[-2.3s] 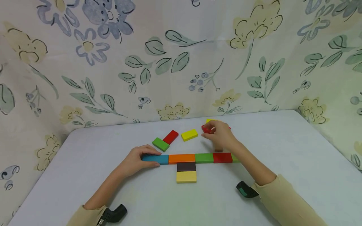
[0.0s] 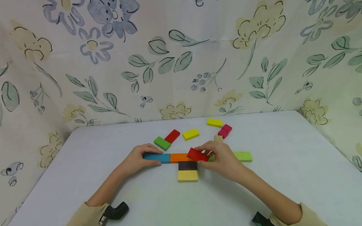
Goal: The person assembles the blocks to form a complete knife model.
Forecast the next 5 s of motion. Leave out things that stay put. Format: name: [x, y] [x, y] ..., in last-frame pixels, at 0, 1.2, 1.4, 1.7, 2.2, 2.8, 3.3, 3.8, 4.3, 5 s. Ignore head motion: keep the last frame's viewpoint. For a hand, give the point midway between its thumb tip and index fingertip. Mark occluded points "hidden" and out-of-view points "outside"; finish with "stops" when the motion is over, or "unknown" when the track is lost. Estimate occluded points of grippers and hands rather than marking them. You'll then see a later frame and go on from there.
red rectangular block: [198, 156] [187, 186] stops
left hand: [161, 159] [161, 159] [161, 159] [161, 159] [161, 159] [161, 158] [178, 159] [187, 174] [187, 178] [188, 178]
right hand: [196, 157] [184, 189] [184, 190] [185, 192] [185, 190] [185, 189] [193, 178] [204, 166] [201, 142] [189, 134]

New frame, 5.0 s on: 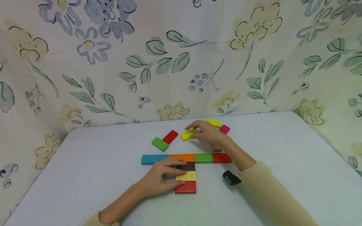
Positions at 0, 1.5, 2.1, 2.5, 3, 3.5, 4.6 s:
yellow rectangular block: [189, 135] [199, 142] [205, 162] [205, 167] stops
right hand: [187, 134] [197, 143] [202, 162] [201, 168] [202, 170] [203, 171] [204, 166]

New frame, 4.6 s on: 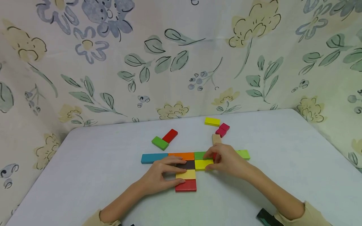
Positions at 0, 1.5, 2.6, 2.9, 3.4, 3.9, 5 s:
red rectangular block: [170, 136] [170, 136] [176, 136] [182, 136] [190, 141] [200, 149] [206, 172]
right hand: [204, 164] [168, 136] [176, 137] [181, 137] [191, 142] [201, 150] [205, 173]

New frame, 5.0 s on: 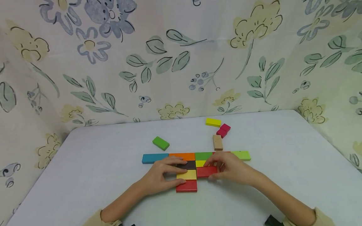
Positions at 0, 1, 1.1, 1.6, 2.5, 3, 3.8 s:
right hand: [206, 173] [206, 177] [206, 177] [207, 175] [211, 135] [212, 120] [211, 120]

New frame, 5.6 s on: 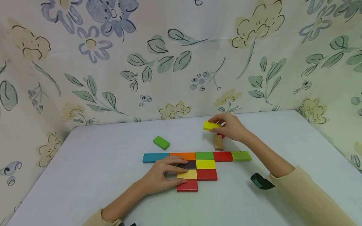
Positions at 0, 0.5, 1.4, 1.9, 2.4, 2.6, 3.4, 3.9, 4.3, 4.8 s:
yellow rectangular block: [212, 127] [213, 136] [212, 167] [209, 180] [209, 184] stops
right hand: [210, 127] [211, 137] [208, 169] [204, 182] [203, 187] [203, 189] [203, 188] [204, 188] [204, 184] [215, 153]

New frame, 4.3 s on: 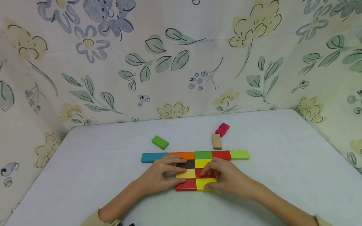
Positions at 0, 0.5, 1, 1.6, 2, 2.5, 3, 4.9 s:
natural wood block: [217, 141] [217, 141] [216, 141] [216, 141] [214, 140] [214, 140] [214, 140] [224, 166]
right hand: [203, 183] [213, 152] [216, 139] [214, 140] [213, 140] [214, 142] [214, 142] [222, 164]

